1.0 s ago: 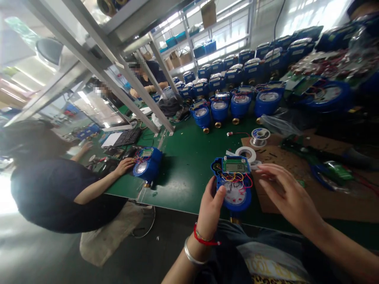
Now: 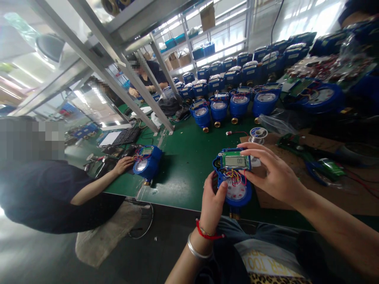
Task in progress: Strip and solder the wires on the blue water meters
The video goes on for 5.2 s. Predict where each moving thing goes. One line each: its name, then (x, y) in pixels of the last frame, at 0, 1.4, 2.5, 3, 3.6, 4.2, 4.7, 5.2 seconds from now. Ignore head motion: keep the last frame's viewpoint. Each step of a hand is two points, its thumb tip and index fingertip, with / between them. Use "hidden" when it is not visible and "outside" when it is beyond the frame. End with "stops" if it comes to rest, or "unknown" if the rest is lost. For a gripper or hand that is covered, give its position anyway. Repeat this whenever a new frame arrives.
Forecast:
left hand: (225, 182)/(216, 171) (218, 149)/(218, 151) (221, 169)/(222, 166) (222, 177)/(224, 178) (223, 182)/(225, 182) (223, 182)/(225, 183) (223, 179)/(225, 179) (232, 180)/(233, 180)
right hand: (244, 170)/(240, 155) (242, 165)/(234, 159) (241, 163)/(237, 153) (242, 159)/(240, 150) (243, 166)/(238, 157) (246, 170)/(236, 162) (248, 178)/(242, 178) (245, 172)/(242, 172)

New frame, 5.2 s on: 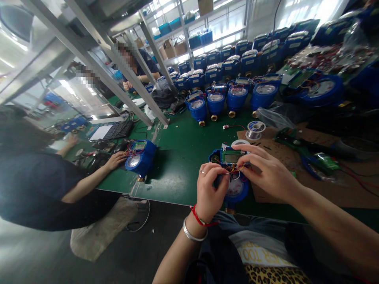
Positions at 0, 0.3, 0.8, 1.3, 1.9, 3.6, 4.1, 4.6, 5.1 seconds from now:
green and black wire stripper: (299, 144) (299, 144) (299, 144) (299, 144) (299, 144) (287, 189) (271, 181) (272, 183) (272, 185)
left hand: (228, 176)/(230, 176) (240, 181)/(235, 177) (214, 165)/(214, 169) (219, 167)/(219, 170) (234, 170)/(232, 165) (235, 165)/(236, 170) stops
right hand: (242, 167)/(240, 168) (241, 165)/(238, 166) (244, 168)/(242, 170) (233, 172)/(228, 169) (234, 164)/(234, 166) (293, 201)/(267, 196) (273, 188)/(259, 198) (273, 190)/(260, 201) (268, 196)/(264, 206)

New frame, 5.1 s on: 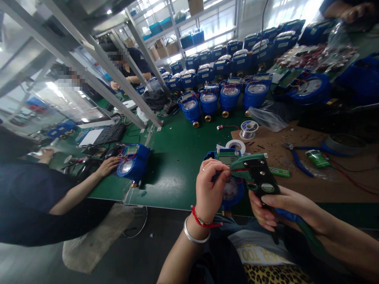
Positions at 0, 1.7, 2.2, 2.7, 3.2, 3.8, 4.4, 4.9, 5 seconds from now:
green and black wire stripper: (266, 186) hidden (253, 179) stops
left hand: (228, 171)/(230, 173) (217, 170)/(219, 171) (219, 169)/(222, 170) stops

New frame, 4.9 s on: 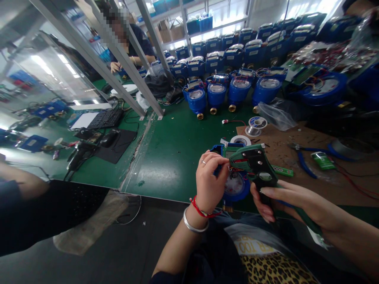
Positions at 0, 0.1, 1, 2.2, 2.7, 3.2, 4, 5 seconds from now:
green and black wire stripper: (265, 176) (265, 176) hidden (283, 149) stops
left hand: (229, 163)/(231, 165) (229, 163)/(231, 164) (226, 163)/(227, 167) (214, 173)/(214, 168) (203, 185)/(207, 180) (200, 188)/(206, 185) (242, 207)/(254, 199) (214, 170)/(213, 167)

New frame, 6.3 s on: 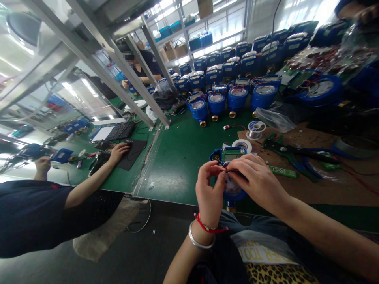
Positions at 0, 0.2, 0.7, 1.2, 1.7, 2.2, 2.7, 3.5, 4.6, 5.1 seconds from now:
round tin of solder flux: (351, 148) (351, 148) (351, 148) (351, 148) (351, 148) (351, 148) (360, 144) (273, 175) (311, 136) (324, 141)
left hand: (223, 173)/(216, 163) (224, 173)/(218, 161) (225, 173)/(228, 173) (228, 172)/(230, 172) (236, 172)/(238, 168) (238, 170)/(239, 168) (239, 169)/(239, 168) (244, 171)/(249, 172) (237, 171)/(240, 173) (230, 174)/(231, 172)
right hand: (230, 174)/(228, 170) (231, 173)/(228, 170) (233, 171)/(230, 170) (235, 170)/(231, 170) (243, 165)/(242, 168) (333, 147)/(346, 138) (345, 144)/outside (273, 190)/(264, 150) (311, 138)/(323, 118) unknown

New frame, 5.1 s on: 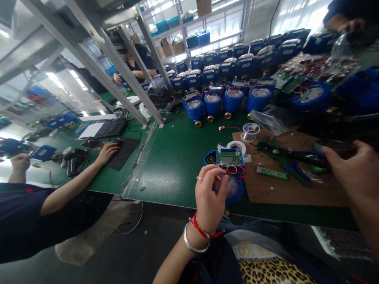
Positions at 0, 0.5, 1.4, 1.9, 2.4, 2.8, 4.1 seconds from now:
blue water meter with display board and wires: (230, 176) (230, 176) (230, 176) (227, 178) (227, 176) (229, 173) (237, 172)
round tin of solder flux: (320, 147) (333, 151) stops
left hand: (225, 177)/(226, 175) (219, 168)/(220, 166) (218, 172)/(220, 171) (218, 171)/(219, 172) (219, 173)/(221, 178) (220, 172)/(222, 174) (227, 171)/(226, 171)

